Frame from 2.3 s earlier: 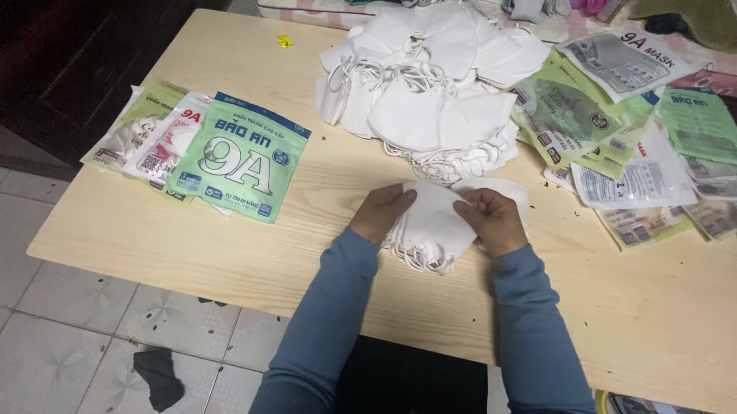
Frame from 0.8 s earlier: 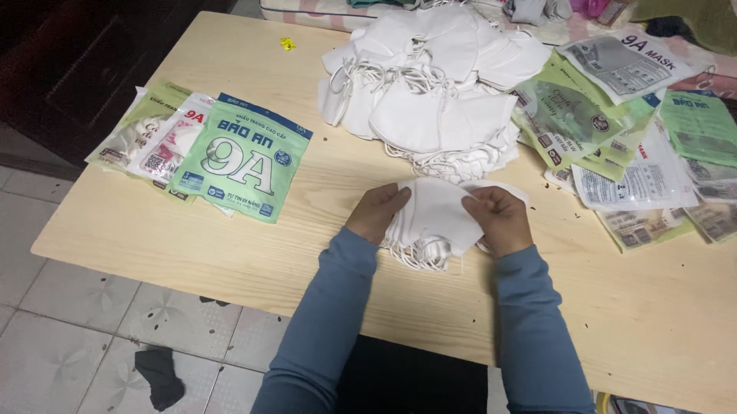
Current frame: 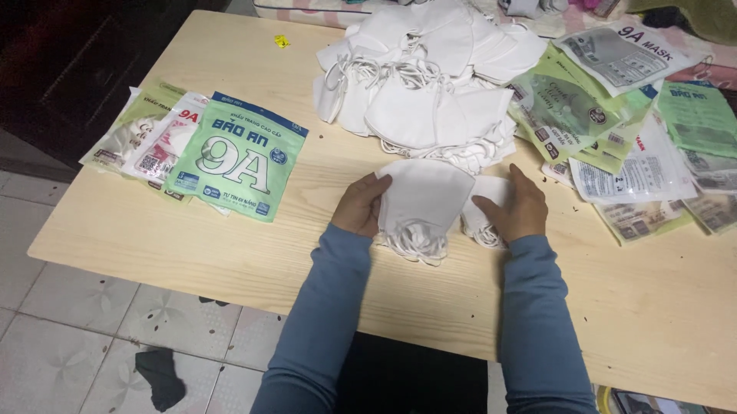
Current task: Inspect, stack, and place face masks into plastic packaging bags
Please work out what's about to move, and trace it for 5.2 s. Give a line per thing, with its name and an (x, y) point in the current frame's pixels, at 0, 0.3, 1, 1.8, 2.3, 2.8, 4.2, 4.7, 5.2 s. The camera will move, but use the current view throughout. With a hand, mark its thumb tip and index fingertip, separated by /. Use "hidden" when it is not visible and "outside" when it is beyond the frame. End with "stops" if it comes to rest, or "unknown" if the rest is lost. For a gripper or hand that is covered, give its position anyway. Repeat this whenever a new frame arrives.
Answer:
stack of white face masks: (420, 209) (423, 217) (416, 218) (426, 216) (426, 216) (426, 217) (425, 226) (421, 220) (420, 231)
white folded face mask: (487, 201) (483, 200) (457, 202) hidden hidden hidden hidden hidden hidden
white folded face mask: hidden hidden hidden hidden (483, 200) (491, 186) hidden hidden hidden
white folded face mask: hidden hidden hidden hidden hidden hidden (479, 199) (498, 188) (444, 209)
left hand: (391, 178)/(397, 171) (403, 187)/(405, 180) (401, 188)/(404, 182) (408, 186)/(410, 178) (402, 197)/(399, 168) (403, 197)/(413, 184) (410, 192)/(405, 193) (402, 186)/(397, 175) (403, 183)/(411, 180)
right hand: (476, 197)/(512, 165) (484, 199)/(508, 174) (483, 185)/(488, 182) (486, 180)/(492, 176) (485, 196)/(512, 170) (524, 174)/(532, 176) (478, 201)/(508, 173) (533, 173)/(540, 175) (477, 187)/(483, 179)

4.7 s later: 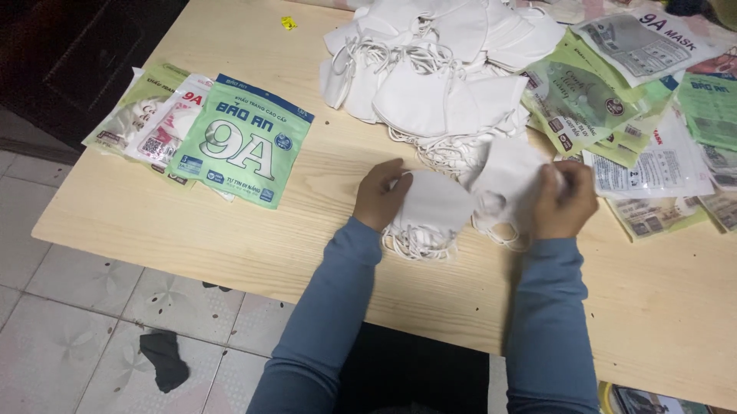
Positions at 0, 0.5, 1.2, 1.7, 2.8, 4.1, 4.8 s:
stack of white face masks: (428, 213) (426, 224) (436, 217) (439, 216) (442, 224) (432, 214) (436, 215)
white folded face mask: (509, 182) (453, 202) hidden hidden hidden hidden hidden
white folded face mask: hidden hidden hidden hidden hidden (500, 185) (444, 204)
left hand: (409, 177)/(404, 166) (411, 174)/(419, 171) (425, 186)/(435, 180) (427, 180)/(438, 178) (439, 191)/(443, 199) (413, 175)/(402, 170) (419, 175)/(418, 172)
right hand: (547, 166)/(554, 168) (488, 179)/(494, 172) (448, 195)/(459, 172) (475, 192)/(469, 190) (477, 185)/(478, 187) (531, 169)/(535, 169) (464, 186)/(468, 186)

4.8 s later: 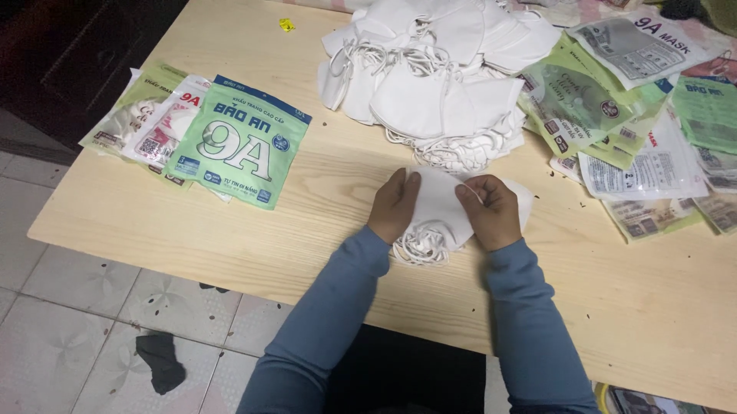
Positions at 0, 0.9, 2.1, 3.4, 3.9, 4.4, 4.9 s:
stack of white face masks: (433, 215) (434, 214) (436, 216) (440, 217) (442, 223) (431, 223) (416, 231)
white folded face mask: hidden (487, 202) (443, 207) hidden hidden hidden hidden
white folded face mask: hidden hidden (522, 207) (524, 170) (449, 212) (430, 216) (382, 159)
left hand: (417, 176)/(416, 173) (417, 176)/(403, 171) (416, 175)/(413, 173) (423, 194)/(420, 153) (423, 180)/(426, 186) (412, 191)/(411, 182) (347, 147)/(355, 139)
right hand: (461, 187)/(465, 187) (507, 183)/(516, 177) (466, 186)/(469, 185) (542, 170)/(551, 170) (463, 198)/(467, 192) (458, 188)/(463, 181) (415, 225)/(440, 184)

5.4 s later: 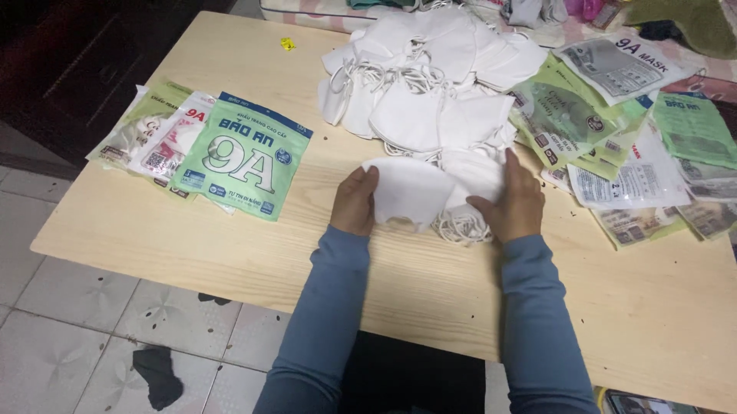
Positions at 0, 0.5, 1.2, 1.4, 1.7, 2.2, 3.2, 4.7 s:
stack of white face masks: (470, 193) (463, 179) stops
white folded face mask: (408, 191) (417, 210) (408, 207) (399, 217) hidden hidden hidden hidden
white folded face mask: hidden (467, 175) (470, 210) (436, 224) (432, 227) (405, 191) hidden hidden
white folded face mask: hidden hidden hidden hidden hidden (467, 189) (432, 220) (402, 190)
left hand: (374, 170)/(380, 166) (403, 181)/(408, 181) (398, 180)/(403, 183) (410, 187)/(419, 190) (415, 190)/(423, 193) (379, 172)/(386, 172) (397, 180)/(407, 182) (378, 172)/(383, 167)
right hand: (474, 203)/(506, 152) (471, 197)/(486, 170) (483, 188)/(493, 181) (445, 200)/(453, 192) (442, 202)/(447, 198) (474, 194)/(493, 173) (454, 195)/(459, 191) (488, 184)/(489, 181)

